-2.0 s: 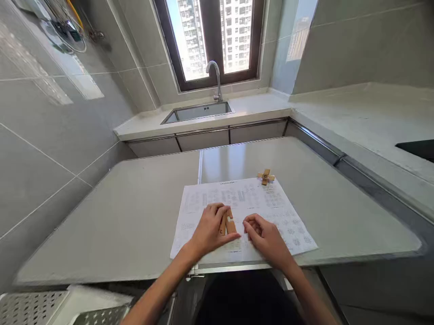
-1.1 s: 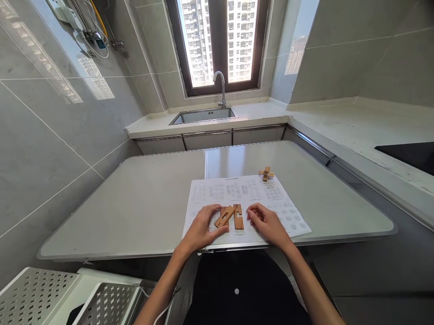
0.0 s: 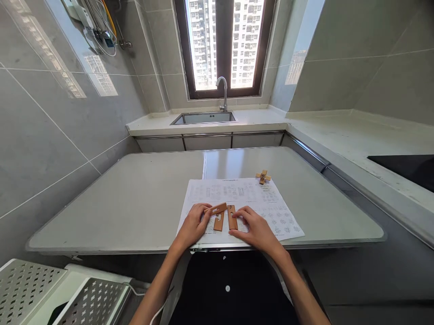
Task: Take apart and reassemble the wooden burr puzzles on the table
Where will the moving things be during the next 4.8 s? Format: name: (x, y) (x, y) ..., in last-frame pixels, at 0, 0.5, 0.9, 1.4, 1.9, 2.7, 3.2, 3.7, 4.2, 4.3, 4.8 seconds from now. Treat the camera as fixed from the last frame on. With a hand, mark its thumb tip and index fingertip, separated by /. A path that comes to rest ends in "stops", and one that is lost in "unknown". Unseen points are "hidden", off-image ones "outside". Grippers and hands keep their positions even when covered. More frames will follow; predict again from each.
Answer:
brown notched wooden slat: (232, 218) (233, 218) (232, 217) (222, 224) (223, 221) (224, 219) (224, 215) (225, 211) stops
left hand: (211, 211)/(216, 211) (210, 210)/(215, 212) (209, 209)/(214, 212) (208, 209)/(213, 211) (209, 211)/(214, 210) (213, 215)/(215, 216) (215, 218)/(217, 218) (218, 219)/(221, 216) stops
right hand: (231, 230)/(233, 219) (230, 229)/(233, 219) (229, 229)/(231, 219) (220, 239)/(219, 224) (223, 234)/(220, 222) (225, 232)/(227, 218) (226, 229)/(231, 225) (226, 226)/(231, 225) (229, 222)/(232, 222) (230, 220)/(234, 220) (230, 224)/(234, 225)

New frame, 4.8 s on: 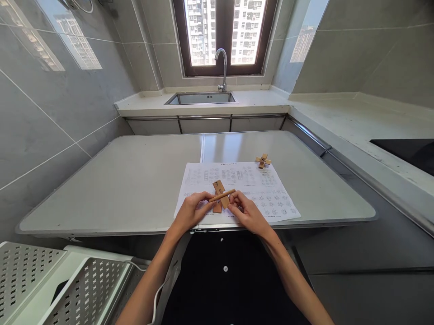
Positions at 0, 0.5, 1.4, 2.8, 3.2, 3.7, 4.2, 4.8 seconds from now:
brown wooden slat with oval slot: (222, 196) (222, 197) (220, 196) (228, 187) (218, 196) (217, 194) (216, 197) (219, 194)
brown notched wooden slat: (217, 207) (217, 207) (217, 207) (228, 188) (217, 196) (217, 195) (216, 197) (219, 195)
left hand: (216, 203)/(218, 201) (217, 204)/(219, 202) (213, 202)/(215, 200) (206, 191)/(211, 192) (206, 195)/(212, 195) (206, 190)/(211, 191) (208, 192)/(215, 189) (222, 214)/(209, 183)
right hand: (229, 205)/(232, 207) (227, 206)/(230, 207) (226, 206)/(235, 207) (222, 203)/(232, 174) (214, 212)/(219, 180) (215, 209)/(218, 179) (211, 212)/(214, 188) (219, 194)/(213, 188)

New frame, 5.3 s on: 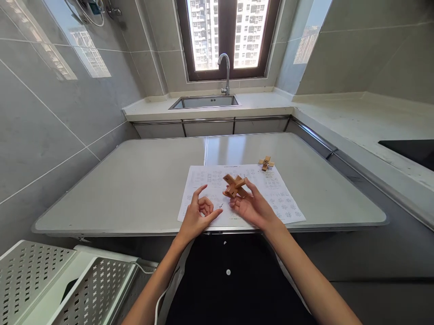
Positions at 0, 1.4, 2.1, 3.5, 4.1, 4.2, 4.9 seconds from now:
brown wooden slat with oval slot: (235, 187) (274, 171) (274, 171) (275, 171) (278, 166) (278, 167) (274, 174)
brown notched wooden slat: (235, 187) (274, 171) (274, 171) (275, 171) (280, 167) (279, 168) (274, 174)
brown notched wooden slat: (235, 187) (274, 171) (274, 171) (275, 171) (278, 166) (278, 167) (276, 175)
left hand: (221, 209)/(209, 185) (215, 202)/(216, 201) stops
right hand: (243, 180)/(232, 182) (246, 202)/(244, 203) (246, 202)/(244, 203) (275, 176)/(275, 167) (273, 168)/(274, 167) (272, 170)/(274, 168) (282, 170)/(278, 173)

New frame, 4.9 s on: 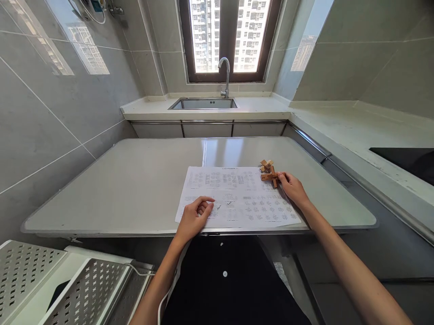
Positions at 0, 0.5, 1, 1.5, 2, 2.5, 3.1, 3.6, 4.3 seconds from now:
right hand: (279, 173)/(275, 176) (285, 176)/(284, 176) (280, 191)/(281, 193) (281, 190)/(279, 193) (282, 190)/(280, 193) (281, 190)/(280, 193) (281, 190)/(280, 193) (281, 190)/(280, 193) (282, 188)/(282, 190)

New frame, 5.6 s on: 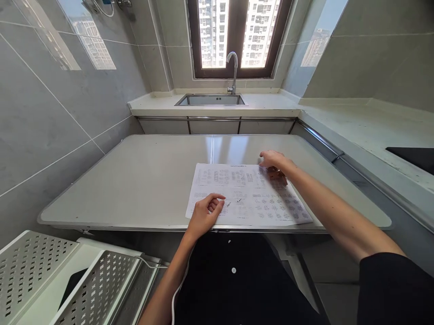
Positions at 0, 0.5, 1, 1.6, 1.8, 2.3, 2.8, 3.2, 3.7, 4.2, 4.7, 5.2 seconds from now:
light wooden block burr puzzle: hidden hidden hidden (243, 196) (244, 197) (246, 198) (242, 196) (236, 187) (238, 197) (234, 204) (235, 209) (230, 208)
left hand: (225, 201)/(226, 201) (225, 201)/(226, 201) (225, 202)/(226, 201) (225, 200)/(226, 199) (225, 200)/(226, 199) (229, 198)/(229, 196) (238, 200)/(236, 200) (229, 194)/(227, 192) (235, 201)/(233, 189) (237, 214)/(237, 196) (236, 219)/(238, 201) (241, 223)/(235, 204)
right hand: (261, 166)/(261, 161) (262, 169)/(263, 165) (243, 162)/(245, 165) (241, 184)/(238, 184) (246, 188)/(242, 186) (251, 190)/(245, 190) (248, 188)/(238, 186) (248, 192)/(239, 202) (245, 201)/(238, 210) (238, 211)/(235, 217) (235, 217)/(229, 217) (231, 217)/(234, 221)

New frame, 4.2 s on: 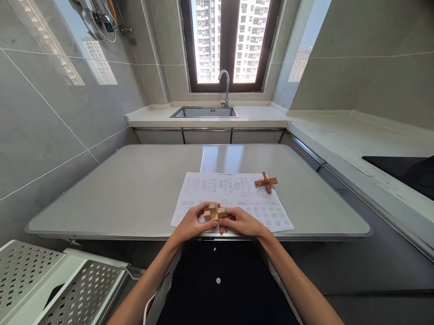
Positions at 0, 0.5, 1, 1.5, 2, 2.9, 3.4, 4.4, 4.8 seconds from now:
left hand: (218, 223)/(220, 206) (216, 228)/(220, 210) (220, 231)/(217, 213) (221, 225)/(212, 207) (218, 223)/(212, 204) (219, 226)/(214, 203) (220, 232)/(217, 207) (214, 213)/(206, 199) (216, 215)/(207, 200)
right hand: (217, 220)/(215, 226) (215, 226)/(211, 226) (213, 226)/(216, 230) (216, 223)/(214, 221) (214, 221)/(214, 211) (214, 222)/(210, 215) (213, 228)/(215, 221) (218, 211)/(223, 208) (224, 207)/(224, 201)

